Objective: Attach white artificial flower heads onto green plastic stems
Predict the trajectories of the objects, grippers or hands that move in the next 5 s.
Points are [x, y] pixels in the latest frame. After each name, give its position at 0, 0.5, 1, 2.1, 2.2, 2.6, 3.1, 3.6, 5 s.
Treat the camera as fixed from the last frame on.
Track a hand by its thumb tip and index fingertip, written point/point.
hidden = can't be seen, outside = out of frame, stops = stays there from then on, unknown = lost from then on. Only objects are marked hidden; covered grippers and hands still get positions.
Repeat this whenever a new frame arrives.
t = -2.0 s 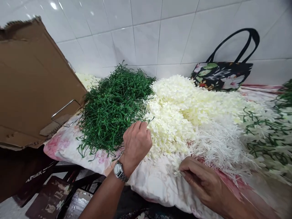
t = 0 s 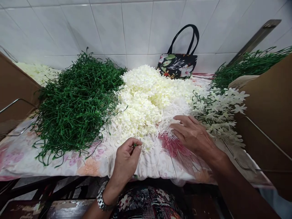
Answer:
green plastic stem: [135, 145] [145, 150] [132, 154] [142, 167] [141, 167] [139, 161] [136, 160] [144, 160] [146, 161]
white flower head: hidden hidden hidden [147, 153] [147, 156] [148, 159] [149, 157] [154, 159] [148, 157]
left hand: [141, 148]/[142, 148] [140, 150]/[146, 155] [139, 151]/[140, 155] [144, 159]/[151, 161] [145, 159]/[150, 158] [147, 158]/[149, 159] [148, 157]/[148, 159] [145, 158]/[149, 161] [145, 158]/[149, 169]
right hand: [176, 128]/[171, 128] [174, 133]/[168, 133] [161, 148]/[159, 152] [154, 154]/[150, 158] [154, 154]/[151, 159] [153, 158]/[149, 162] [149, 160]/[146, 156] [156, 159]/[156, 163] [151, 156]/[150, 163]

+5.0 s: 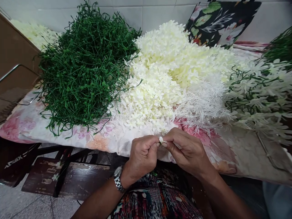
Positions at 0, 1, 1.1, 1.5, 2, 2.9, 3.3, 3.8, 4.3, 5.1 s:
green plastic stem: [158, 144] [159, 143] [159, 143] [161, 144] [160, 146] [157, 149] [156, 150] [145, 141] [148, 138] [153, 131]
white flower head: [161, 140] [163, 140] [163, 141] [164, 141] [161, 141] [145, 141] [148, 151] [145, 137] [158, 138] [144, 130]
left hand: [158, 141]/[161, 152] [157, 143]/[159, 152] [157, 142]/[160, 151] [158, 143]/[161, 154] [157, 141]/[158, 155] [156, 143]/[160, 144] [161, 148]/[168, 150] [155, 135]/[157, 135] [155, 139]/[165, 138] [167, 130]/[168, 132]
right hand: [166, 140]/[164, 147] [164, 142]/[163, 143] [163, 142]/[163, 145] [165, 142]/[166, 150] [162, 141]/[166, 150] [170, 152]/[161, 152] [169, 151]/[161, 157] [168, 128]/[166, 133] [178, 135]/[173, 134] [190, 124]/[185, 124]

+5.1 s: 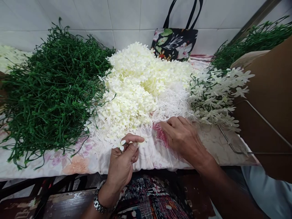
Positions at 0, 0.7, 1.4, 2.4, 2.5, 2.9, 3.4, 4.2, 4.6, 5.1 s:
green plastic stem: [129, 144] [124, 145] [126, 150] [124, 151] [124, 151] [124, 152] [129, 153] [142, 155] [136, 158] [137, 157]
white flower head: [120, 145] [118, 143] [126, 144] [123, 146] [123, 147] [123, 147] [123, 153] [136, 160] [137, 155] [140, 154]
white flower head: [141, 143] [141, 146] [141, 148] [141, 149] [142, 149] [141, 151] [144, 153] [146, 152] stops
thin white stamen: hidden [153, 138] [146, 146] [146, 148] [146, 149] [143, 152] hidden hidden hidden hidden
left hand: [141, 141]/[143, 142] [141, 143]/[141, 142] [145, 143]/[142, 146] [145, 146]/[142, 155] [145, 146]/[142, 154] [146, 148]/[143, 154] [143, 151]/[142, 154] [142, 159]/[147, 165] [138, 158]/[140, 167] [139, 159]/[138, 165]
right hand: [166, 129]/[162, 129] [163, 137]/[160, 140] [147, 148]/[144, 149] [147, 148]/[145, 150] [146, 148]/[144, 150] [145, 152]/[141, 155] [145, 153]/[142, 154] [150, 149]/[149, 155] stops

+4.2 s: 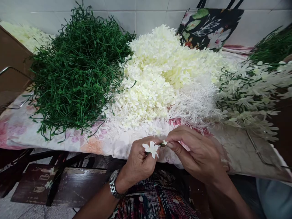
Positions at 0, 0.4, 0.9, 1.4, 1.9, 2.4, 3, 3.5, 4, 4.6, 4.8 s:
green plastic stem: [159, 145] [151, 148] [152, 146] [152, 146] [148, 144] [148, 147] [153, 150] [152, 148] [154, 145] [169, 140] [277, 93]
white flower head: [151, 149] [153, 145] [156, 144] [156, 141] [151, 139] [150, 141] [156, 145] [156, 145] [151, 139] [166, 151] [243, 101]
white flower head: [165, 143] [162, 142] [162, 142] [162, 139] [164, 141] [164, 147] [162, 151] [161, 150] [166, 144] [182, 139] outside
left hand: [157, 149]/[164, 156] [154, 148]/[156, 156] [154, 150]/[153, 154] [155, 147]/[154, 154] [156, 143]/[144, 155] [163, 145]/[156, 157] [159, 150]/[155, 161] [157, 150]/[154, 160] [156, 144]/[151, 157] [163, 149]/[167, 144] [154, 143]/[160, 130]
right hand: [169, 141]/[167, 146] [166, 140]/[165, 147] [167, 139]/[165, 145] [165, 138]/[163, 146] [167, 144]/[162, 141] [165, 145]/[163, 147] [161, 149]/[166, 150] [159, 148]/[168, 151] [168, 157]/[164, 137] [183, 139]/[180, 139] [291, 95]/[283, 91]

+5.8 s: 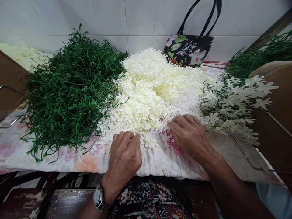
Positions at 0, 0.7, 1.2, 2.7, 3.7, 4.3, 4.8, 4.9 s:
white flower head: hidden hidden hidden [154, 148] [154, 153] [155, 154] stops
left hand: [134, 143]/[141, 144] [144, 136]/[147, 145] [140, 149]/[146, 151] [149, 151]/[156, 151] [151, 149]/[153, 150] [152, 154]/[156, 152] [150, 155]/[154, 154] [151, 155]/[155, 155]
right hand: [174, 126]/[171, 130] [167, 134]/[163, 135] [166, 135]/[162, 140] [160, 148]/[163, 157] [161, 154]/[156, 157] stops

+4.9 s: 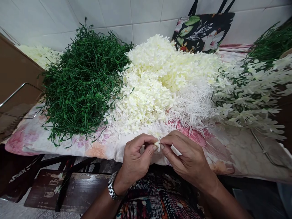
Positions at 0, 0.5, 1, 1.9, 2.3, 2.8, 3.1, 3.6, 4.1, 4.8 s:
white flower head: [158, 144] [159, 147] [156, 145] [155, 136] [155, 136] [163, 135] [169, 130] [179, 128] [183, 129] [175, 142]
thin white stamen: [160, 142] [161, 143] [161, 140] [160, 136] [161, 137] hidden hidden hidden hidden hidden
green plastic stem: hidden hidden hidden hidden [136, 125] [158, 145] [162, 152] [165, 143] [168, 133] [164, 141]
green plastic stem: hidden hidden hidden hidden [118, 120] [131, 127] [137, 124] stops
left hand: [154, 144]/[158, 144] [157, 146]/[161, 147] [155, 144]/[155, 146] [89, 108]/[94, 109] [127, 135]/[133, 132] [122, 136]/[129, 135] [146, 141]/[153, 143] [170, 163]/[166, 167] [163, 129]/[170, 137] [159, 139]/[166, 145]
right hand: [164, 144]/[159, 147] [163, 144]/[161, 149] [155, 150]/[152, 140] [160, 141]/[159, 138] [161, 139]/[160, 137] [162, 135]/[161, 136] [168, 131]/[167, 133] [180, 129]/[178, 130] [181, 131]/[180, 131] [173, 141]/[172, 145]

